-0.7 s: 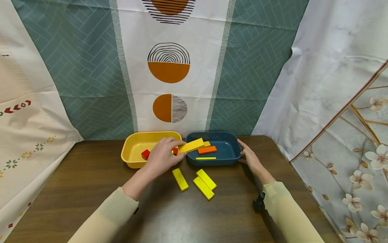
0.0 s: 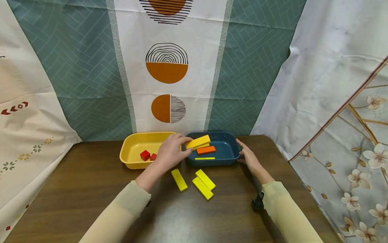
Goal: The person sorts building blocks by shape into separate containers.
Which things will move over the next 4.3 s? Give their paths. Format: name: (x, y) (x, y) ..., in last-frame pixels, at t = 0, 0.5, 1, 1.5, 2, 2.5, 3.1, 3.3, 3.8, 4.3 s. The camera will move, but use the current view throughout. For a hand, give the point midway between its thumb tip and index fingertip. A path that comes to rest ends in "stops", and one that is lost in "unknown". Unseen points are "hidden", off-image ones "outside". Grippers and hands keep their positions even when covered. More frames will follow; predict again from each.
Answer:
golden-yellow long block: (198, 142) (200, 142) (203, 142) (203, 144) (199, 155) stops
left hand: (191, 146) (192, 146) (196, 147) (197, 148) (195, 148) (195, 148) (196, 148) (195, 149) (192, 151) (189, 154)

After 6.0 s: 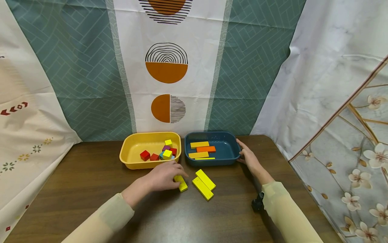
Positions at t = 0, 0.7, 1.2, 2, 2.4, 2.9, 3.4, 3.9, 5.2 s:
bright yellow long block: (181, 182) (181, 184) (181, 185) (182, 184) (183, 182) (185, 181) (187, 173) (189, 167) (195, 148)
left hand: (182, 182) (181, 188) (182, 188) (183, 188) (184, 186) (187, 184) (190, 176) (192, 169) (197, 148)

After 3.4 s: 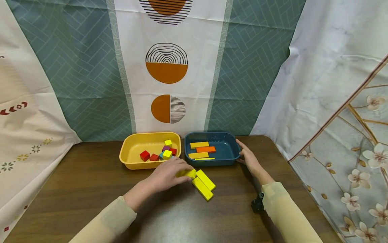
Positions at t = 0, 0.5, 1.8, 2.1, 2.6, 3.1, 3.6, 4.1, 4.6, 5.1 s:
bright yellow long block: (187, 173) (189, 167) (195, 148) (197, 144) (199, 143) (201, 145) (199, 154) stops
left hand: (190, 176) (192, 169) (197, 148) (199, 145) (201, 144) (202, 145) (199, 146) (197, 146) (196, 146) (196, 151)

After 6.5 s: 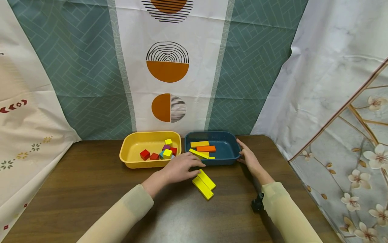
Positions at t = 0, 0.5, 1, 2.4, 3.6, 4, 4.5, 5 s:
bright yellow long block: (203, 188) (203, 188) (203, 188) (203, 191) (204, 186) (205, 180) (206, 173) (205, 167)
left hand: (200, 170) (200, 175) (199, 182) (198, 190) (199, 185) (199, 181) (200, 174) (199, 169)

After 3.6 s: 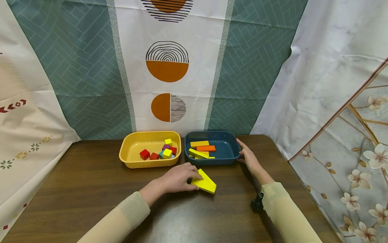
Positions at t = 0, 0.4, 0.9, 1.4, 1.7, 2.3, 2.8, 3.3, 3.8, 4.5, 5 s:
bright yellow long block: (204, 186) (205, 180) (205, 173) (205, 167) (204, 162) (204, 151) (206, 144) (205, 142) (208, 152) (223, 151) (223, 151)
left hand: (199, 185) (199, 181) (200, 173) (199, 169) (199, 164) (199, 154) (200, 146) (201, 145) (200, 145) (199, 147) (199, 149)

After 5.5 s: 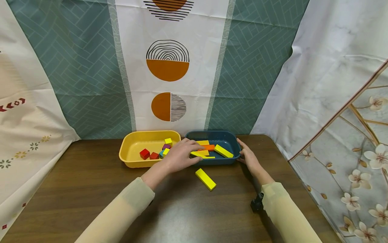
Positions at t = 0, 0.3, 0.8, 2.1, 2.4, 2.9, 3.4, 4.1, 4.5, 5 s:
bright yellow long block: (206, 179) (206, 179) (206, 179) (210, 183) (210, 183) (210, 185) (211, 185) (212, 183) (212, 181) (214, 173)
left hand: (202, 156) (205, 163) (208, 178) (213, 188) (212, 188) (213, 189) (214, 189) (215, 187) (216, 184) (218, 175)

